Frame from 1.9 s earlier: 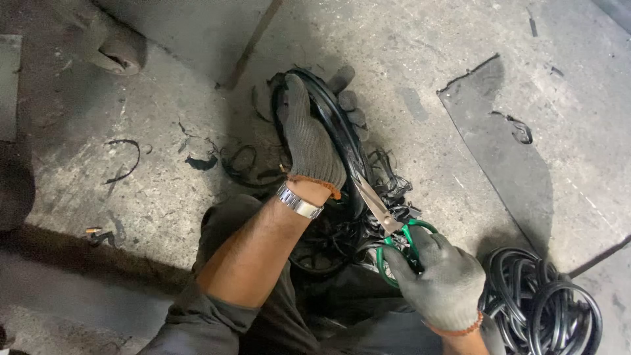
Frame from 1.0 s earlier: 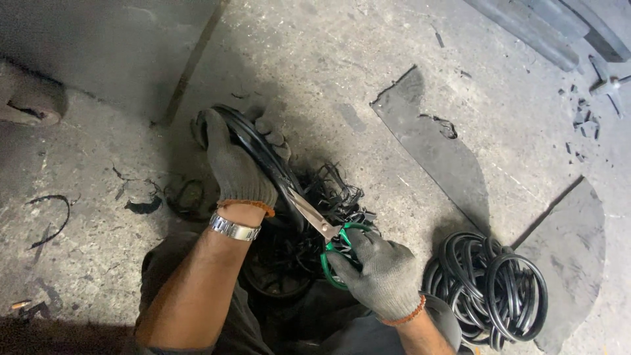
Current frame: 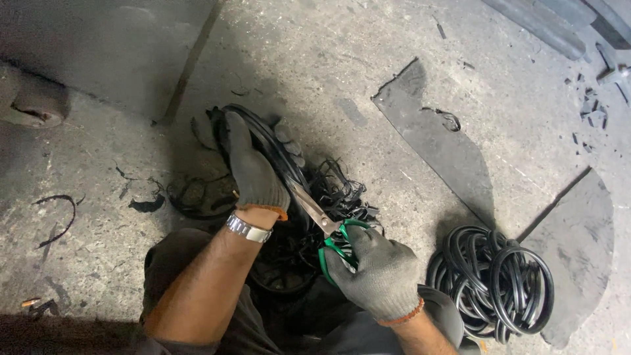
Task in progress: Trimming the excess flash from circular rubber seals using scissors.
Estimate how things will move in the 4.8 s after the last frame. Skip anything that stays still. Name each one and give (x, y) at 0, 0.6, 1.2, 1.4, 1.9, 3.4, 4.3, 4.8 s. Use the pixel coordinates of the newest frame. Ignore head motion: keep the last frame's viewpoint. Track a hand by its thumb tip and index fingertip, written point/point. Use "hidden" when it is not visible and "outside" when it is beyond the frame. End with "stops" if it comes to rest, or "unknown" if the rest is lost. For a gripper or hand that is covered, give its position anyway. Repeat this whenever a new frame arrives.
green-handled scissors: (329, 228) (328, 226) (344, 230) (339, 227) (346, 224) (360, 210) (337, 231) (338, 229)
black rubber seal ring: (264, 168) (261, 171) (271, 171) (268, 172) (278, 169) (281, 184) (256, 173) (256, 171)
left hand: (230, 111)/(276, 115) (247, 129)/(278, 125) (258, 132)/(305, 120) (258, 125)/(302, 118) (285, 139)/(328, 134) (244, 122)/(302, 107) (211, 111)/(273, 90) (225, 122)/(282, 96)
right hand: (326, 249)/(346, 230) (323, 250)/(350, 240) (340, 257)/(366, 243) (335, 254)/(360, 237) (341, 246)/(367, 235) (350, 237)/(354, 220) (336, 256)/(358, 245) (335, 255)/(356, 241)

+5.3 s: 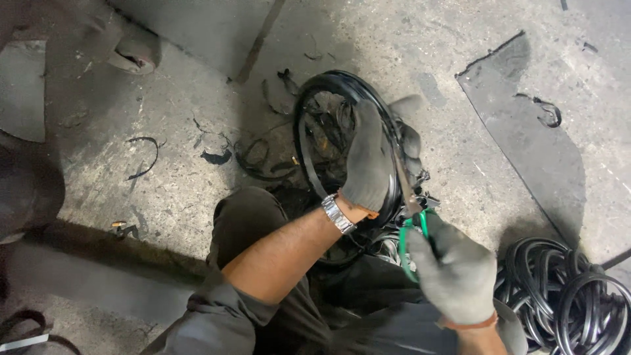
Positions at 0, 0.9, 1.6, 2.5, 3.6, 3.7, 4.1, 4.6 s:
green-handled scissors: (412, 207) (458, 202) (399, 216) (399, 215) (456, 194) (431, 197) (407, 204) (424, 210)
black rubber seal ring: (347, 150) (334, 154) (329, 143) (333, 145) (363, 164) (367, 170) (353, 178) (324, 139)
left hand: (365, 111)/(411, 106) (327, 91)/(379, 91) (319, 92)/(370, 86) (348, 104)/(390, 97) (372, 134)/(410, 171) (380, 138)/(380, 133) (321, 93)/(388, 92) (297, 84)/(369, 66)
right hand: (408, 234)/(418, 220) (452, 226)/(451, 220) (393, 244)/(421, 226) (392, 239)/(419, 229) (439, 210)/(444, 204) (413, 214)/(417, 206) (390, 238)/(393, 227) (419, 232)/(425, 214)

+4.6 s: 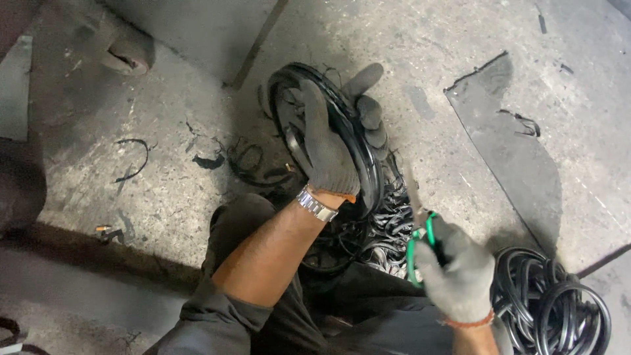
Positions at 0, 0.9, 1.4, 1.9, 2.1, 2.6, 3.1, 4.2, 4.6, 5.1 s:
green-handled scissors: (420, 217) (392, 221) (399, 217) (394, 223) (389, 221) (401, 221) (408, 222) (415, 225) (415, 220) (415, 217)
black rubber seal ring: (326, 144) (321, 152) (333, 155) (328, 149) (325, 150) (334, 153) (346, 158) (353, 160) (350, 155) (350, 148)
left hand: (302, 88)/(373, 75) (303, 86)/(368, 74) (345, 110)/(396, 109) (302, 74)/(368, 68) (305, 77)/(370, 72) (354, 106)/(406, 105) (383, 138)/(380, 122) (387, 142)/(395, 147) (399, 148)/(405, 155) (402, 175)/(401, 162)
right hand: (415, 238)/(421, 221) (384, 248)/(411, 241) (393, 242)/(411, 233) (386, 249)/(412, 233) (383, 247)/(409, 240) (394, 245)/(418, 238) (399, 246)/(423, 244) (412, 247)/(426, 233) (410, 245)/(425, 235) (407, 244)/(425, 243)

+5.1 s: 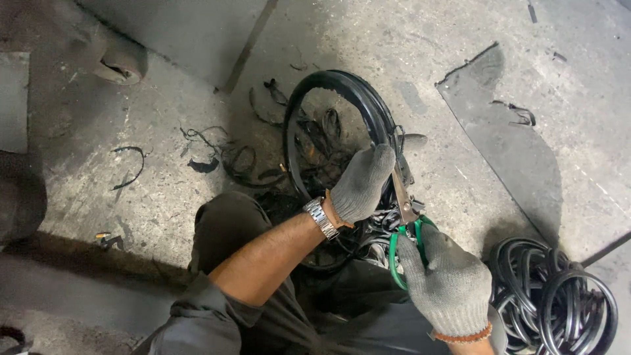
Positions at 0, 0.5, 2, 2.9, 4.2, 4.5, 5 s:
green-handled scissors: (407, 212) (450, 192) (486, 209) (383, 213) (373, 215) (375, 207) (398, 198)
black rubber seal ring: (340, 146) (365, 151) (367, 181) (332, 139) (309, 128) (322, 137) (355, 157)
left hand: (391, 170)/(393, 157) (392, 188)/(398, 179) (395, 156)/(397, 164) (334, 72)/(348, 118) (303, 70)/(356, 77) (310, 76)/(365, 89) (384, 150)/(376, 115)
right hand: (400, 239)/(419, 237) (438, 208)/(438, 207) (475, 202)/(482, 203) (376, 238)/(391, 223) (362, 240)/(390, 228) (361, 231)/(391, 232) (368, 222)/(387, 206)

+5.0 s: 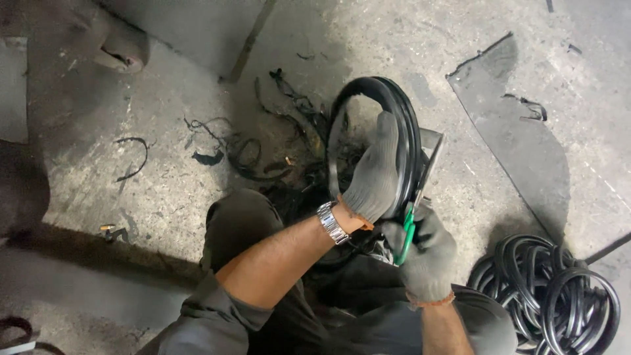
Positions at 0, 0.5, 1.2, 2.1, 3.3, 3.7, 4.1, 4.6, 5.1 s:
green-handled scissors: (416, 200) (395, 220) (407, 213) (397, 204) (400, 204) (412, 209) (413, 209) (382, 214) (381, 213)
black rubber seal ring: (374, 158) (349, 160) (350, 120) (358, 132) (360, 138) (362, 142) (360, 136) stops
left hand: (406, 152)/(397, 114) (347, 89)/(382, 80) (349, 79)/(398, 72) (388, 137)/(379, 106) (387, 144)/(383, 113) (382, 126)/(381, 112) (370, 114)/(388, 132) (362, 96)/(363, 97) (363, 93)/(373, 102)
right hand: (385, 224)/(404, 208) (363, 243)/(370, 239) (389, 234)/(409, 223) (381, 227)/(412, 225) (385, 224)/(410, 223) (402, 228)/(413, 218) (403, 230)/(418, 219) (375, 235)/(390, 224) (370, 234)/(388, 226)

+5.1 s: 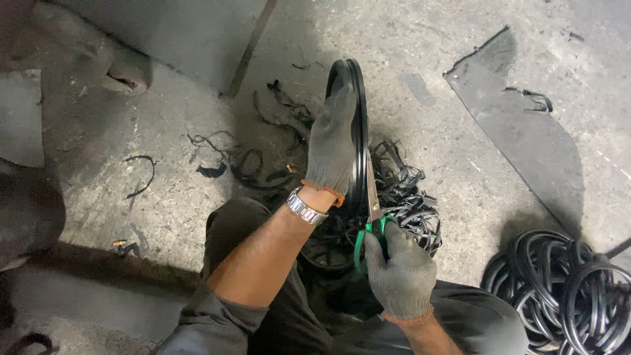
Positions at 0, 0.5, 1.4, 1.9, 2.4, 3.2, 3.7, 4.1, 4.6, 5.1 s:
green-handled scissors: (375, 212) (404, 207) (379, 207) (405, 211) (373, 215) (378, 211) (404, 201) (410, 204) (378, 209) (369, 212)
black rubber seal ring: (347, 138) (366, 154) (355, 138) (371, 151) (345, 131) (353, 137) (375, 152) (374, 159) (350, 138) (337, 125)
left hand: (346, 95)/(359, 103) (379, 130)/(385, 130) (373, 114)/(368, 83) (372, 119)/(381, 116) (345, 90)/(351, 85) (366, 119)/(357, 79) (393, 133)/(397, 135) (378, 119)/(389, 127) (359, 99)/(364, 94) (335, 80)/(343, 81)
right hand: (365, 234)/(382, 225) (400, 223)/(407, 218) (370, 226)/(387, 216) (402, 227)/(405, 221) (366, 239)/(382, 227) (369, 234)/(383, 229) (393, 219)/(405, 213) (409, 219)/(411, 215) (378, 230)/(383, 219) (364, 235)/(378, 221)

